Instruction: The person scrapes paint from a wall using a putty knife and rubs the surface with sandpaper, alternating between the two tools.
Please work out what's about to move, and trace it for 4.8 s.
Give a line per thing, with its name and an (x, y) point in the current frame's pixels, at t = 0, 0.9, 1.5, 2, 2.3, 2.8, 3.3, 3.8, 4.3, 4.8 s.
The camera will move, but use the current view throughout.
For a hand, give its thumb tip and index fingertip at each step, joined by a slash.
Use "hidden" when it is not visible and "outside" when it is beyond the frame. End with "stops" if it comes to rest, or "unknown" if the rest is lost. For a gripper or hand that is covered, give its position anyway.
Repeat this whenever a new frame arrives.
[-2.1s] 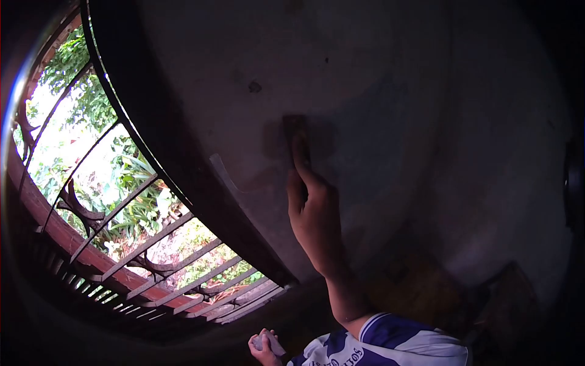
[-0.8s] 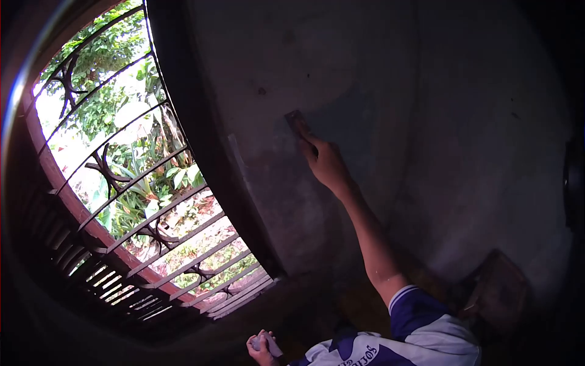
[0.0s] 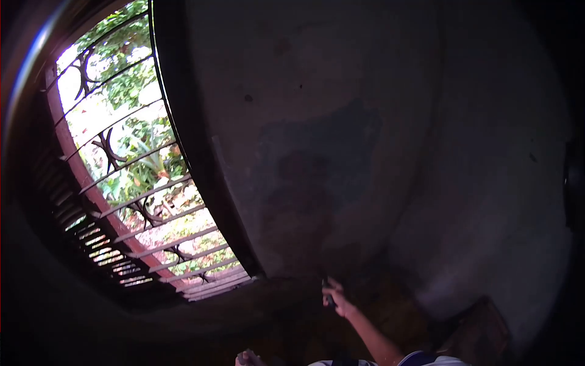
putty knife with black and yellow handle: (327, 294) (316, 161) (322, 153) (329, 150) (316, 156) (311, 161) (300, 163) (308, 154) (317, 148) (321, 144)
folded piece of gray sandpaper: (251, 358) (245, 358) (218, 337) (220, 335) (232, 340) (250, 346) (229, 339) (231, 326) (269, 307) (293, 298)
left hand: (247, 353)/(249, 350) (233, 353)/(241, 352) (209, 329)/(217, 329) (210, 326)/(217, 326) (223, 329)/(230, 328) (242, 339)/(245, 336) (226, 337)/(229, 331) (229, 322)/(232, 318) (265, 302)/(266, 304) (291, 291)/(292, 293)
right hand: (322, 286)/(325, 278) (319, 173)/(320, 160) (325, 164)/(328, 151) (332, 162)/(333, 149) (318, 164)/(319, 153) (312, 169)/(314, 159) (301, 172)/(306, 161) (310, 169)/(315, 157) (321, 164)/(324, 149) (327, 164)/(328, 147)

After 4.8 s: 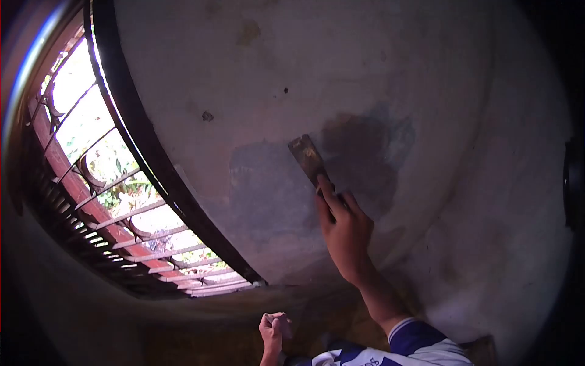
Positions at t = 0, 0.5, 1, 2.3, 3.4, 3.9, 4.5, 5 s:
putty knife with black and yellow handle: (316, 176) (308, 197) (278, 230) (221, 283) (233, 230) (230, 223) (230, 229) (228, 232)
folded piece of gray sandpaper: (279, 325) (274, 337) (247, 355) (196, 318) (194, 278) (203, 273) (206, 270) (209, 273)
left hand: (277, 319)/(280, 319) (273, 329)/(273, 329) (249, 346)/(249, 347) (204, 318)/(200, 320) (207, 279)/(196, 279) (214, 276)/(205, 276) (216, 274)/(208, 274) (217, 277)/(210, 275)
right hand: (322, 206)/(325, 183) (312, 224)/(314, 195) (283, 253)/(290, 234) (218, 274)/(218, 283) (233, 219)/(231, 227) (230, 211)/(227, 221) (230, 218)/(227, 230) (229, 218)/(227, 231)

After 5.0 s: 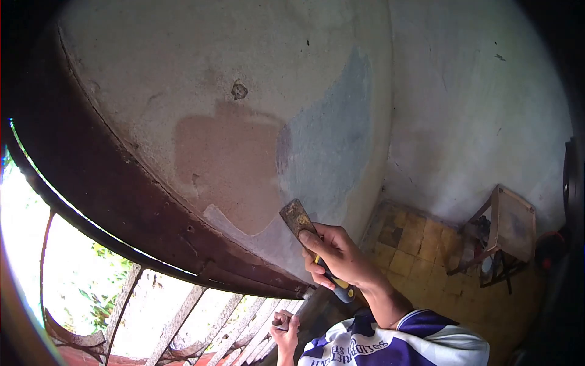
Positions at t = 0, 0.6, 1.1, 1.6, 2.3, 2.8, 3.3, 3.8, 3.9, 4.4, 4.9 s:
putty knife with black and yellow handle: (314, 249) (313, 248) (313, 247) (309, 233) (316, 239) (313, 227) (317, 238) (316, 230) (315, 241) (312, 217) (315, 236)
folded piece of gray sandpaper: (282, 321) (282, 323) (282, 319) (284, 317) (289, 317) (287, 318) (287, 318) (290, 320) (292, 322) (288, 334) (280, 337)
left hand: (294, 316)/(285, 322) (294, 317)/(286, 324) (294, 315)/(286, 321) (296, 313)/(287, 320) (301, 312)/(293, 321) (300, 312)/(291, 320) (297, 312)/(291, 319) (303, 314)/(296, 322) (305, 315)/(297, 325) (300, 326)/(291, 336) (293, 329)/(284, 337)
right hand: (304, 233)/(307, 252) (303, 230)/(307, 250) (302, 229)/(307, 250) (301, 219)/(305, 242) (304, 219)/(308, 241) (302, 209)/(306, 234) (303, 218)/(310, 241) (302, 214)/(313, 238) (301, 219)/(312, 242) (298, 194)/(308, 222) (300, 203)/(310, 230)

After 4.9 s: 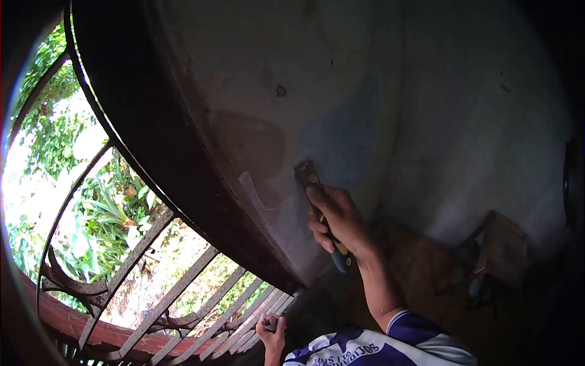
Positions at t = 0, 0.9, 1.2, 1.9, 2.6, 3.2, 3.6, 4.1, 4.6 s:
putty knife with black and yellow handle: (321, 214) (322, 203) (323, 197) (323, 204) (332, 194) (368, 327) (369, 321) (381, 305) (369, 300)
folded piece of gray sandpaper: (270, 324) (262, 326) (263, 324) (260, 326) (258, 335) (287, 340) (299, 342) (331, 352) outside
left hand: (283, 318)/(273, 325) (275, 321)/(267, 327) (276, 318)/(268, 324) (273, 320)/(264, 326) (272, 330)/(263, 334) (295, 346)/(292, 337) (314, 350)/(298, 342) (341, 350)/(328, 353) (341, 365)/outside
right hand: (312, 184)/(317, 210) (314, 173)/(319, 202) (314, 165)/(320, 196) (314, 173)/(321, 203) (321, 162)/(325, 189) (367, 315)/(363, 318) (368, 323)/(366, 319) (387, 306)/(379, 303) (375, 298)/(368, 292)

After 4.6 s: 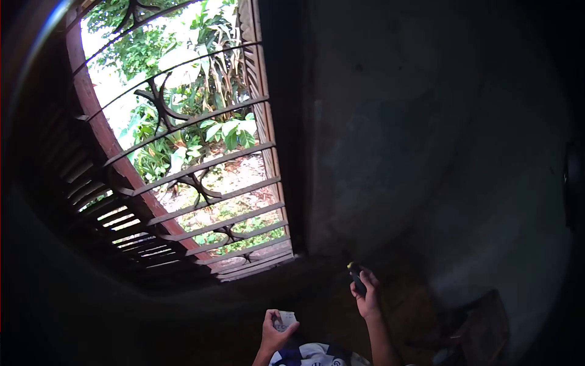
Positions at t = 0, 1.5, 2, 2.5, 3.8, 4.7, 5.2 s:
putty knife with black and yellow handle: (356, 274) (369, 157) (374, 156) (396, 144) (391, 135) (394, 138) (391, 143)
folded piece of gray sandpaper: (285, 320) (296, 286) (278, 297) (272, 292) (286, 278) stops
left hand: (297, 323)/(279, 318) (290, 282)/(293, 280) (271, 290)/(274, 289) (266, 285)/(270, 284) (279, 270)/(282, 267) stops
right hand: (362, 274)/(358, 268) (382, 171)/(390, 161) (385, 169)/(395, 160) (395, 157)/(405, 149) (401, 148)/(411, 137) (394, 152)/(405, 141) (396, 156)/(407, 145)

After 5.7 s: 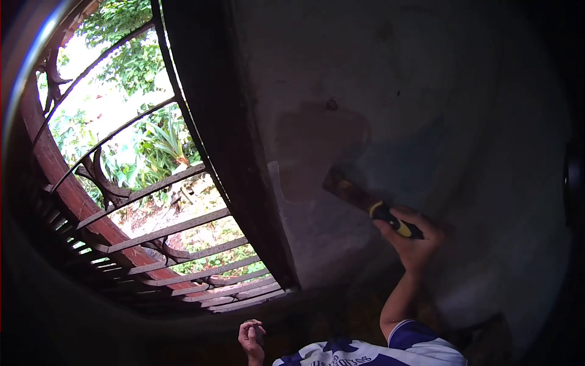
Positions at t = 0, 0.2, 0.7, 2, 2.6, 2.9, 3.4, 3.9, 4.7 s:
putty knife with black and yellow handle: (372, 206) (369, 202) (353, 282) (298, 253) (312, 261) (311, 244) (316, 240) (322, 243) (308, 240)
folded piece of gray sandpaper: (257, 333) (252, 336) (240, 344) (258, 344) (273, 346) (270, 343) (271, 340) (276, 341) (275, 350)
left hand: (250, 327)/(254, 322) (246, 330)/(251, 325) (240, 339)/(238, 335) (253, 339)/(251, 335) (267, 342)/(265, 341) (266, 340)/(263, 338) (268, 337)/(266, 336) (271, 338)/(270, 337) (269, 346)/(267, 344)
right hand: (383, 221)/(399, 210) (381, 219)/(395, 208) (359, 288)/(376, 278) (304, 327)/(305, 303) (320, 310)/(321, 293) (328, 305)/(328, 290) (340, 311)/(334, 291) (353, 310)/(342, 288) (326, 307)/(324, 292)

